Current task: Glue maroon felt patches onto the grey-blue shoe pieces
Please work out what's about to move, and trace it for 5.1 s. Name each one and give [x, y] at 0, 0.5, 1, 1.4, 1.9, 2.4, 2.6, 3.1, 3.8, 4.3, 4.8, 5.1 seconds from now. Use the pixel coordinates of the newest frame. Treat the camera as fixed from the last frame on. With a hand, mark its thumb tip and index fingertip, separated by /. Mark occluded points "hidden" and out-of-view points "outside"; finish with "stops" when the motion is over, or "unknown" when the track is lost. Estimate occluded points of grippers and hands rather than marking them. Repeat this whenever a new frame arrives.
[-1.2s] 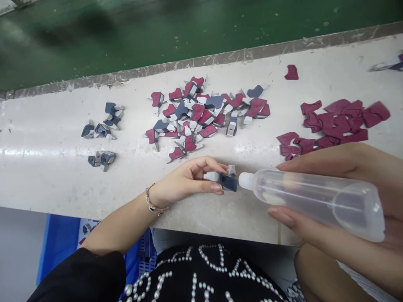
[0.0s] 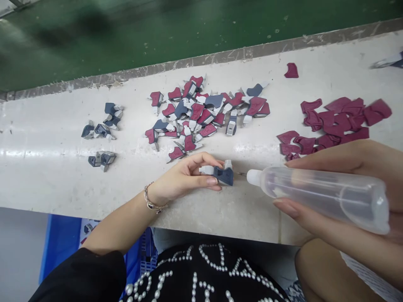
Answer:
clear glue bottle: hidden hidden [309, 157] [235, 164] stops
grey-blue shoe piece: [222, 174] [223, 174] [214, 181] [231, 221] [220, 231] [223, 234] [224, 237] [226, 210] [225, 213] [230, 222] [233, 225] [225, 221]
maroon felt patch: hidden hidden hidden hidden [289, 128] [250, 211] [250, 208] [231, 225] [230, 214] [236, 228] [238, 232] [229, 226]
left hand: [218, 182]/[221, 168] [217, 177]/[227, 166] [203, 183]/[217, 171] [225, 234]/[229, 212] [223, 246]/[217, 221] [226, 249]/[220, 227] [226, 253]/[219, 231] [237, 224]/[225, 206] [232, 222]/[228, 206] [234, 235]/[235, 217] [237, 238]/[240, 224] [231, 231]/[231, 215]

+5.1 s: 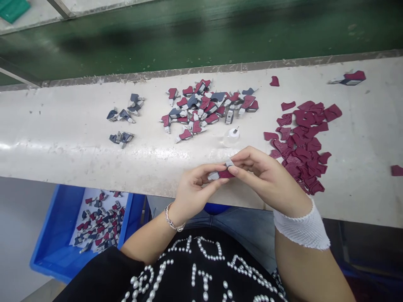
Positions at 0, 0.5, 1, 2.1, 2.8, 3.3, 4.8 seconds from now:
grey-blue shoe piece: [223, 172] [225, 176] [230, 186] [236, 190] [233, 201] [242, 213] [233, 192]
maroon felt patch: [225, 174] [228, 180] hidden hidden [234, 208] [245, 221] [234, 196]
left hand: [227, 180]/[227, 168] [230, 189]/[224, 171] [228, 193]/[232, 177] [229, 199]/[237, 190] [236, 215]/[238, 200] [246, 234]/[246, 220] [227, 209]/[235, 200]
right hand: [228, 171]/[230, 164] [231, 181]/[231, 178] [241, 190]/[229, 184] [239, 198]/[232, 197] [243, 206]/[238, 203] [247, 225]/[243, 215] [258, 228]/[265, 217]

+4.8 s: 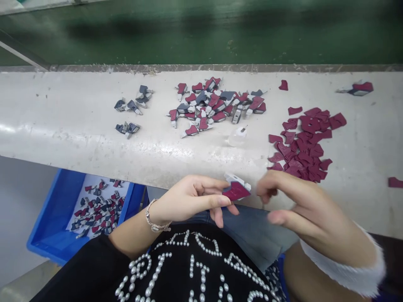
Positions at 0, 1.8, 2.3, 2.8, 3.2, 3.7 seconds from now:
clear glue bottle: hidden [237, 135] [263, 132] [317, 127] [337, 107] [303, 118]
grey-blue shoe piece: [236, 188] [185, 123] stops
maroon felt patch: [236, 192] [185, 123] stops
grey-blue shoe piece: [133, 128] [144, 128] [220, 171] [237, 130] [224, 132] [226, 133]
left hand: [231, 202]/[238, 196] [146, 125]/[152, 121] [229, 176]/[230, 162] [237, 137]/[240, 138] [233, 137]/[229, 147] [230, 144]/[236, 133]
right hand: [261, 220]/[266, 213] [224, 142]/[227, 132] unknown

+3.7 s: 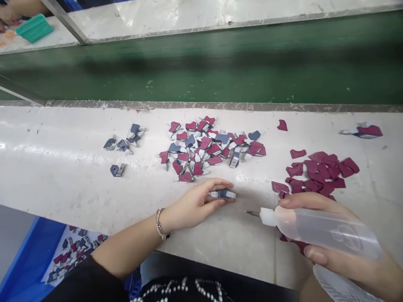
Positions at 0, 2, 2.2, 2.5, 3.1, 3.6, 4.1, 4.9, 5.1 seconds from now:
clear glue bottle: [324, 232] hidden hidden hidden [296, 242] [301, 243] [306, 245] [314, 248] [316, 246]
grey-blue shoe piece: [222, 195] [235, 219] [235, 219] [235, 218] [235, 215] [236, 216] [236, 212] stops
left hand: [228, 202]/[234, 184] [240, 240]/[241, 215] [239, 240]/[240, 214] [239, 239]/[240, 213] [239, 236]/[241, 213] [240, 236]/[241, 213] [238, 233]/[239, 210] [234, 229]/[238, 206] [235, 230]/[239, 208]

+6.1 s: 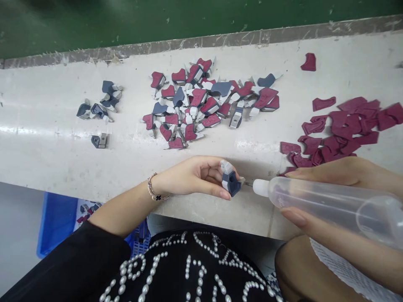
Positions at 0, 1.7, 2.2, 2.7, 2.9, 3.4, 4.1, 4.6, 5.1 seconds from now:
clear glue bottle: [337, 208] hidden [236, 162] [225, 162] stops
grey-blue shoe piece: [231, 180] [227, 175] [230, 217] [235, 209] [238, 206] [240, 198] [232, 187] stops
maroon felt patch: [290, 148] [290, 148] [290, 148] [284, 145] [280, 146] [269, 225] [237, 198] [236, 192] [237, 191]
left hand: [231, 201]/[239, 182] [228, 191]/[231, 170] [232, 236]/[234, 213] [236, 230]/[239, 204] [239, 225]/[239, 200] [250, 211]/[242, 194] [235, 200]/[232, 184] [234, 202]/[234, 184] [236, 203]/[236, 186]

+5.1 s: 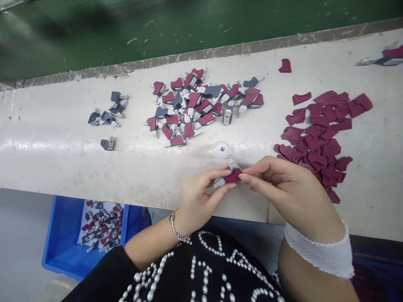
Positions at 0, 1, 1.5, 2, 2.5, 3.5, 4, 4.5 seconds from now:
clear glue bottle: [220, 150] [220, 150] [220, 150] [220, 150] [220, 150] [220, 150] [272, 157] [304, 170]
grey-blue shoe piece: [229, 174] [228, 179] [230, 183] [232, 198] [230, 199] hidden hidden hidden
maroon felt patch: [232, 176] [230, 183] [232, 187] [233, 205] [231, 205] hidden hidden hidden
grey-blue shoe piece: [117, 97] [117, 97] [117, 97] [117, 97] [117, 97] [116, 99] [115, 100] [211, 163]
left hand: [233, 187]/[231, 172] [231, 192]/[231, 176] [237, 199]/[233, 177] [234, 213]/[246, 205] [237, 213]/[238, 208] [135, 90]/[136, 100] [120, 102]/[118, 94] [212, 145]/[219, 157]
right hand: [240, 174]/[242, 180] [236, 175]/[235, 175] [239, 189]/[236, 187] [244, 204]/[237, 206] [241, 207]/[237, 209] [222, 161]/[227, 137] [264, 158]/[263, 142] [281, 180]/[281, 158]

